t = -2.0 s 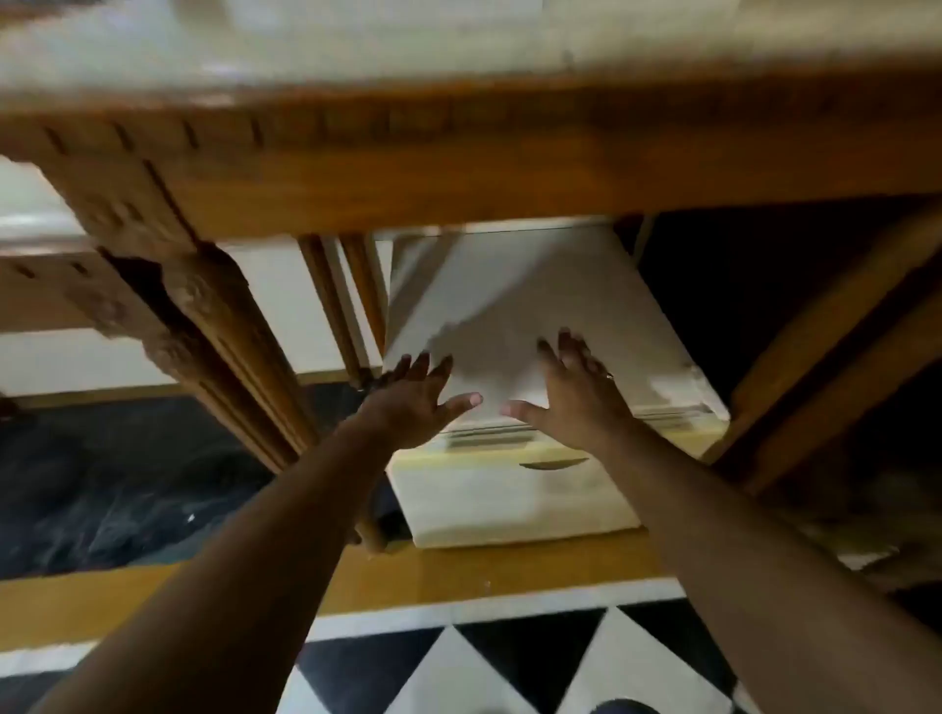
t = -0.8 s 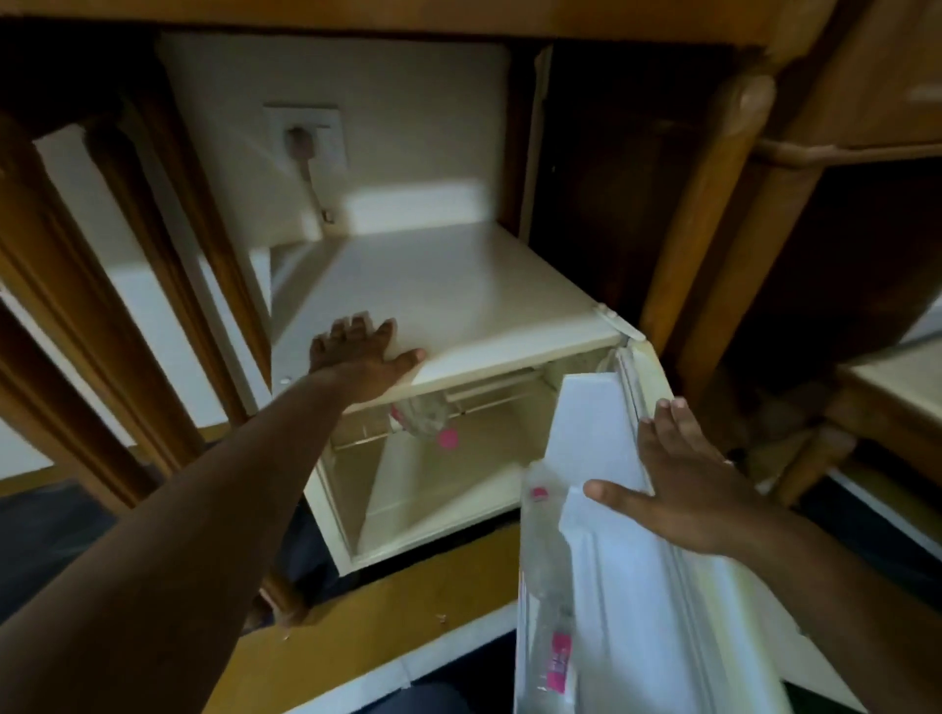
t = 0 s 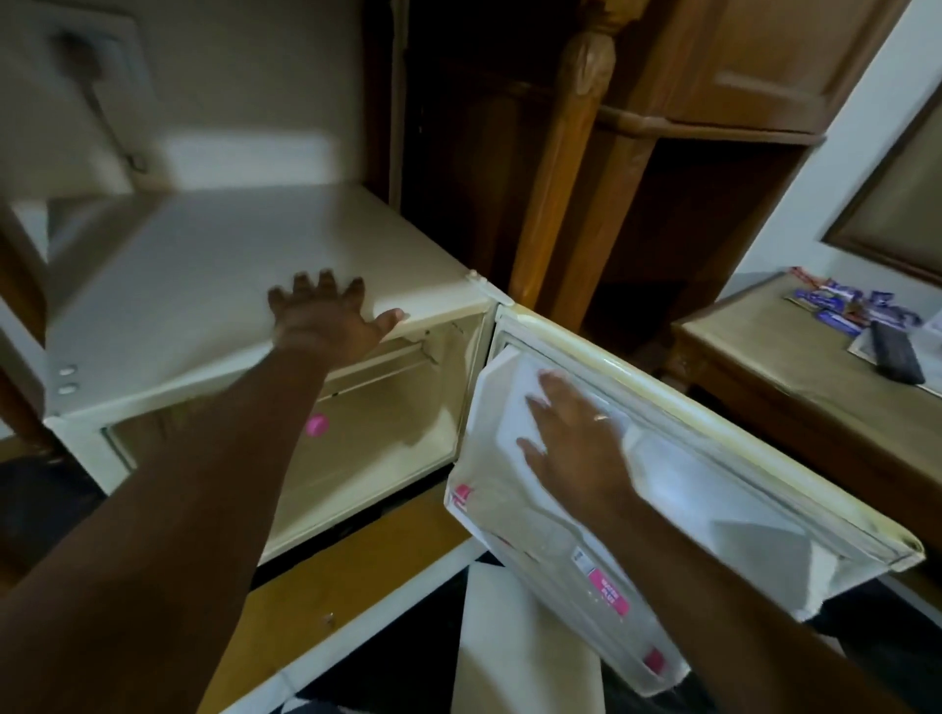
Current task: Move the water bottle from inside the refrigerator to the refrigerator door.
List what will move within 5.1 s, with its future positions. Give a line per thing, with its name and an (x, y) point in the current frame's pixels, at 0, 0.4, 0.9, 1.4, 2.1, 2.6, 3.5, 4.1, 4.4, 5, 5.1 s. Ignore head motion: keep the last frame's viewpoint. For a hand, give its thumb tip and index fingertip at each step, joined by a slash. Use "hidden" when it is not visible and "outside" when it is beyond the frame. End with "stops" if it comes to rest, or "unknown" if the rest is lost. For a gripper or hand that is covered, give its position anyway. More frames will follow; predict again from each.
clear water bottle with pink cap: (508, 531) (506, 519) (515, 499) (522, 475) (510, 477) (506, 468) stops
clear water bottle with pink cap: (608, 607) hidden hidden hidden hidden (596, 562) (561, 509) (543, 494) (534, 495) (528, 488) (527, 489)
right hand: (522, 447)/(537, 401) (509, 529)/(494, 502) (499, 518)/(503, 469) (507, 496)/(533, 447) (498, 493)/(519, 453) (579, 593)/(605, 567) (560, 496)/(582, 481) (534, 455)/(549, 461) (538, 456)/(544, 461) (533, 461)/(553, 444) (533, 465)/(552, 443)

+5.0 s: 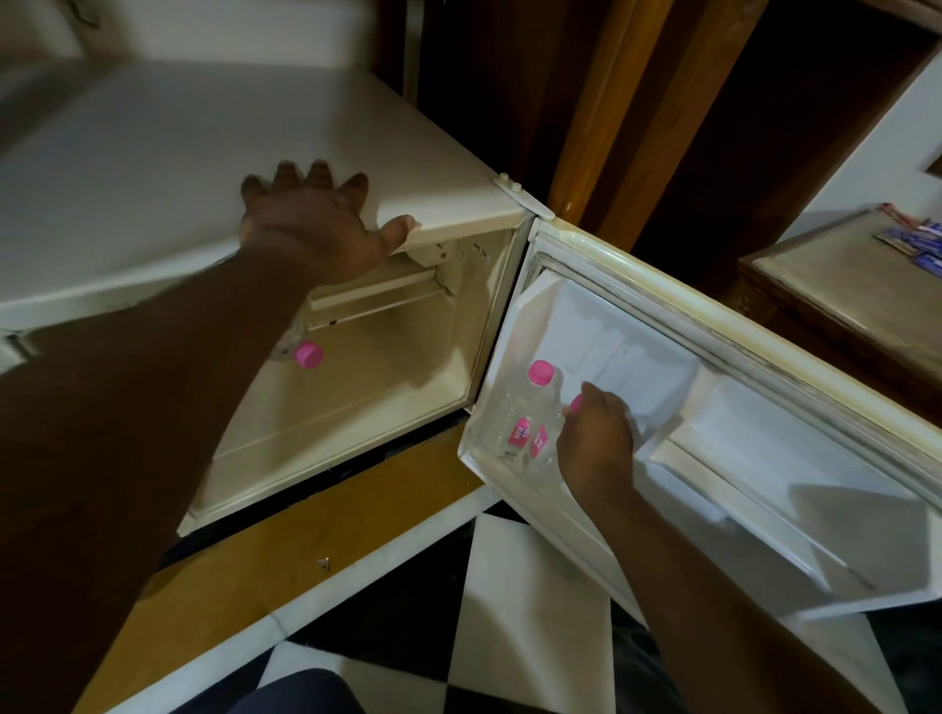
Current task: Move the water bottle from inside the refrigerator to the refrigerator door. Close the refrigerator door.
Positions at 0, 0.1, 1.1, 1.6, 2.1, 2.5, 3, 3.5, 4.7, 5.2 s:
white mini refrigerator door: (695, 442) (695, 442) (695, 442) (695, 442) (695, 442) (695, 442) (695, 442) (695, 442) (683, 505) (567, 505)
clear water bottle with pink cap: (290, 339) (290, 339) (290, 339) (325, 320) (575, 431) (601, 472) (587, 489) (601, 490) (559, 509) (559, 509)
left hand: (412, 223)/(358, 173) (412, 222)/(356, 172) (408, 223)/(357, 176) (412, 219)/(357, 173) (409, 227)/(354, 179) (405, 229)/(352, 179) (403, 230)/(350, 181) (403, 227)/(352, 179) (401, 220)/(347, 181) (288, 208)/(219, 182)
right hand: (560, 413)/(584, 395) (559, 417)/(583, 393) (286, 371)/(322, 354) (353, 293)/(369, 321) (541, 361)/(577, 349) (593, 404)/(595, 407) (589, 436)/(594, 431) (592, 438)/(600, 427) (640, 379)/(685, 300) (538, 372)/(552, 286)

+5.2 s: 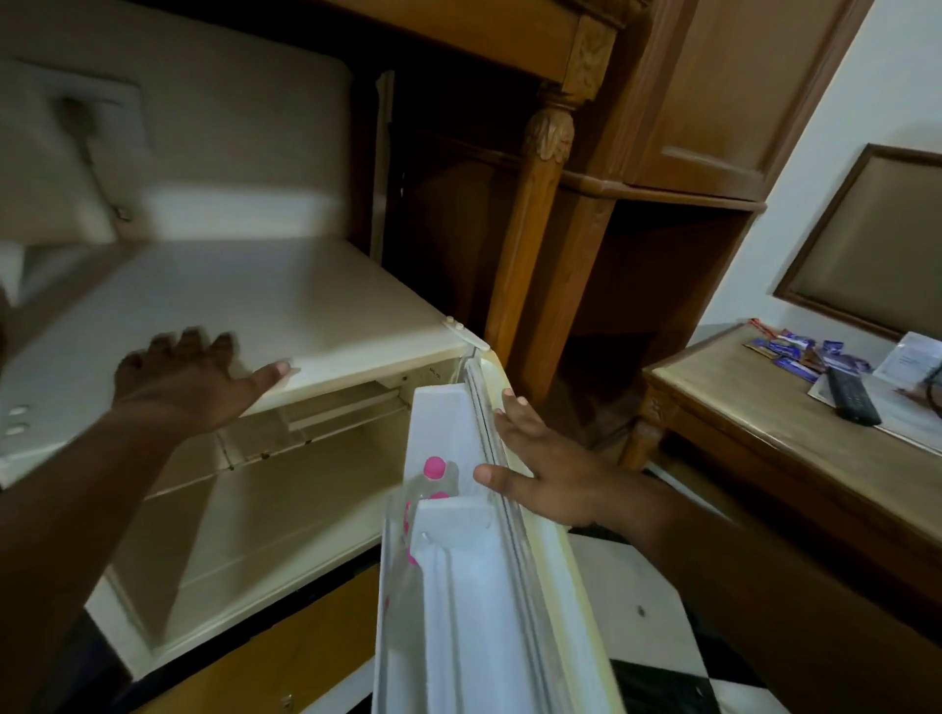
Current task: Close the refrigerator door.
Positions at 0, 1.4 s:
white mini refrigerator door: (500, 574) (314, 473)
left hand: (289, 360)/(232, 340) (210, 404)/(143, 367)
right hand: (476, 473)/(490, 406) (314, 372)/(340, 335)

